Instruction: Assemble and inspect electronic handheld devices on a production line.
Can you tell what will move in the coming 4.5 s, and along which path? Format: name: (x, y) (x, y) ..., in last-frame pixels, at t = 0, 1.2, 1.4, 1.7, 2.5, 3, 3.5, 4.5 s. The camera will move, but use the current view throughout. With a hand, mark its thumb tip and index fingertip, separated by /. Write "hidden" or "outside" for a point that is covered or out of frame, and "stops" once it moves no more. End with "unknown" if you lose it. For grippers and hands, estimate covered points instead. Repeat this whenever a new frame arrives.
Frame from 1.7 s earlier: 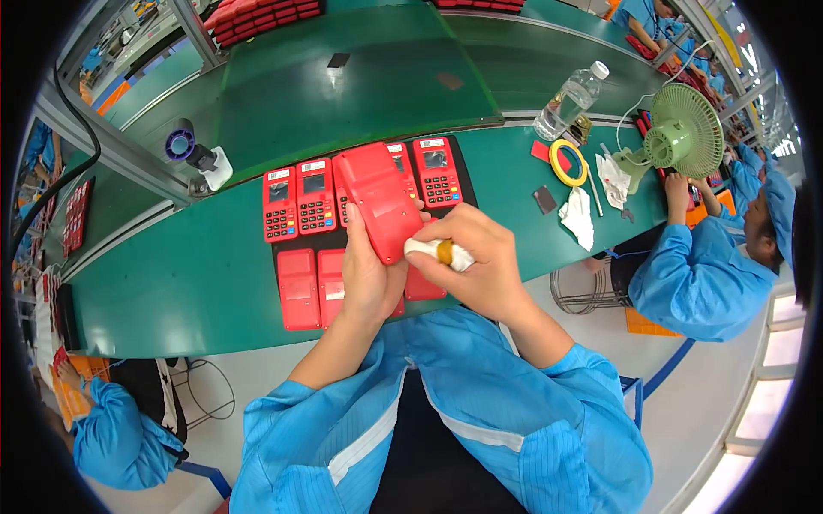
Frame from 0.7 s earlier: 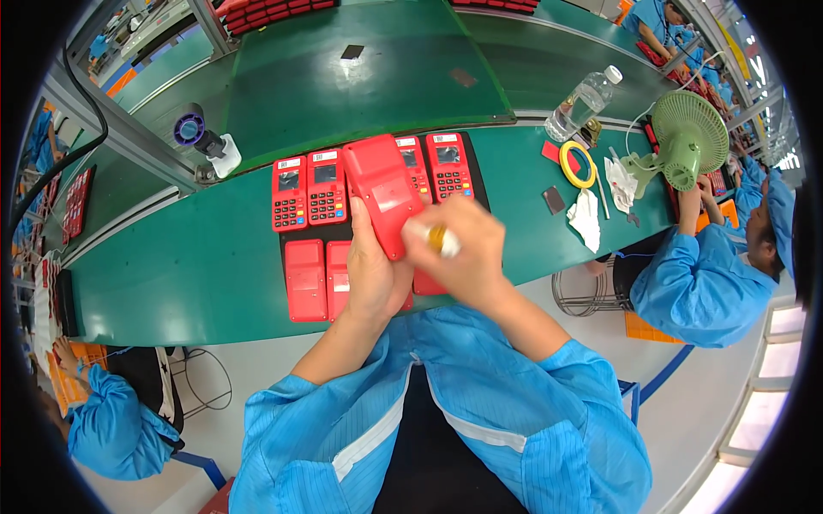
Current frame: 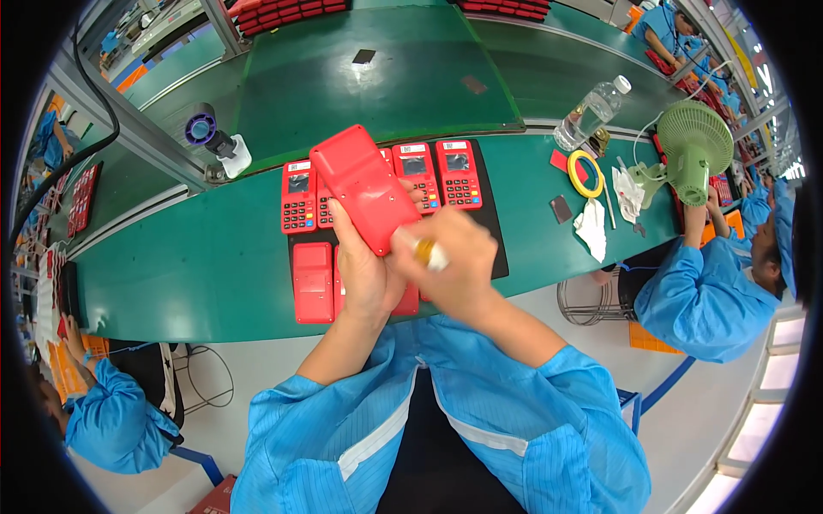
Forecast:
red handheld payment terminal: (366, 189) (359, 171) (365, 181) (377, 185) (396, 189) (408, 192) (389, 191) (403, 193)
white cloth bundle tied with a yellow band: (427, 252) (400, 241) (491, 174) (496, 204) (557, 194) (524, 230) (457, 247) (553, 194)
left hand: (325, 202)/(390, 176) (326, 198)/(387, 165) (322, 187)/(380, 160) (336, 184)/(391, 162) (354, 186)/(414, 171) (371, 191)/(432, 175) (358, 200)/(422, 181) (360, 192)/(421, 173)
right hand: (403, 227)/(414, 220) (382, 211)/(398, 212) (467, 155)/(476, 162) (475, 186)/(480, 190) (546, 177)/(553, 181) (506, 217)/(514, 211) (420, 230)/(435, 237) (557, 178)/(569, 177)

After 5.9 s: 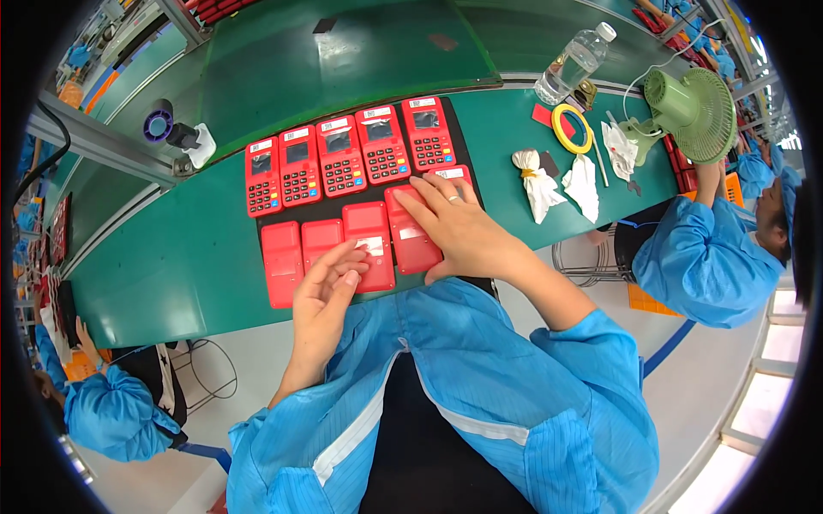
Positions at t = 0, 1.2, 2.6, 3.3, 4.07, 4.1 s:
red handheld payment terminal: (411, 231) (376, 212) (366, 227) (410, 217) (400, 215) (400, 215)
red handheld payment terminal: (369, 245) (369, 245) (369, 245) (369, 245) (352, 245) (351, 243)
left hand: (354, 274)/(354, 240) (344, 206)/(375, 186) (332, 213)/(378, 191) (309, 284)/(307, 255) (307, 238)/(367, 224) (305, 238)/(365, 222)
right hand: (428, 265)/(404, 191) (389, 269)/(392, 203) (399, 290)/(409, 230) (408, 264)/(415, 207) (362, 313)/(358, 179) (361, 316)/(362, 182)

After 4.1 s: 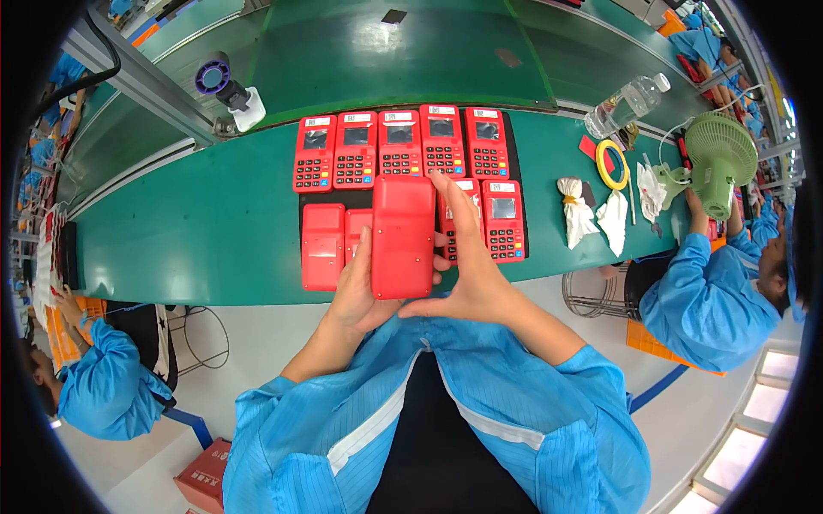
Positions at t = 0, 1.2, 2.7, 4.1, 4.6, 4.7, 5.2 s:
red handheld payment terminal: (403, 238) (416, 226) stops
red handheld payment terminal: (358, 239) (358, 239) (379, 229) (364, 190) stops
red handheld payment terminal: (323, 247) (323, 247) (323, 247) (335, 250) (355, 254) (353, 256) (313, 243)
left hand: (359, 224)/(423, 219) (407, 276)/(391, 228) (365, 249)/(362, 212) (345, 285)/(277, 240) (326, 278)/(338, 239) (317, 272)/(348, 242) (294, 258)/(301, 234)
right hand: (404, 311)/(438, 181) (432, 270)/(440, 230) (386, 287)/(394, 218) (372, 267)/(373, 203) (394, 197)/(361, 198) (388, 196)/(361, 193) (528, 189)/(510, 176)

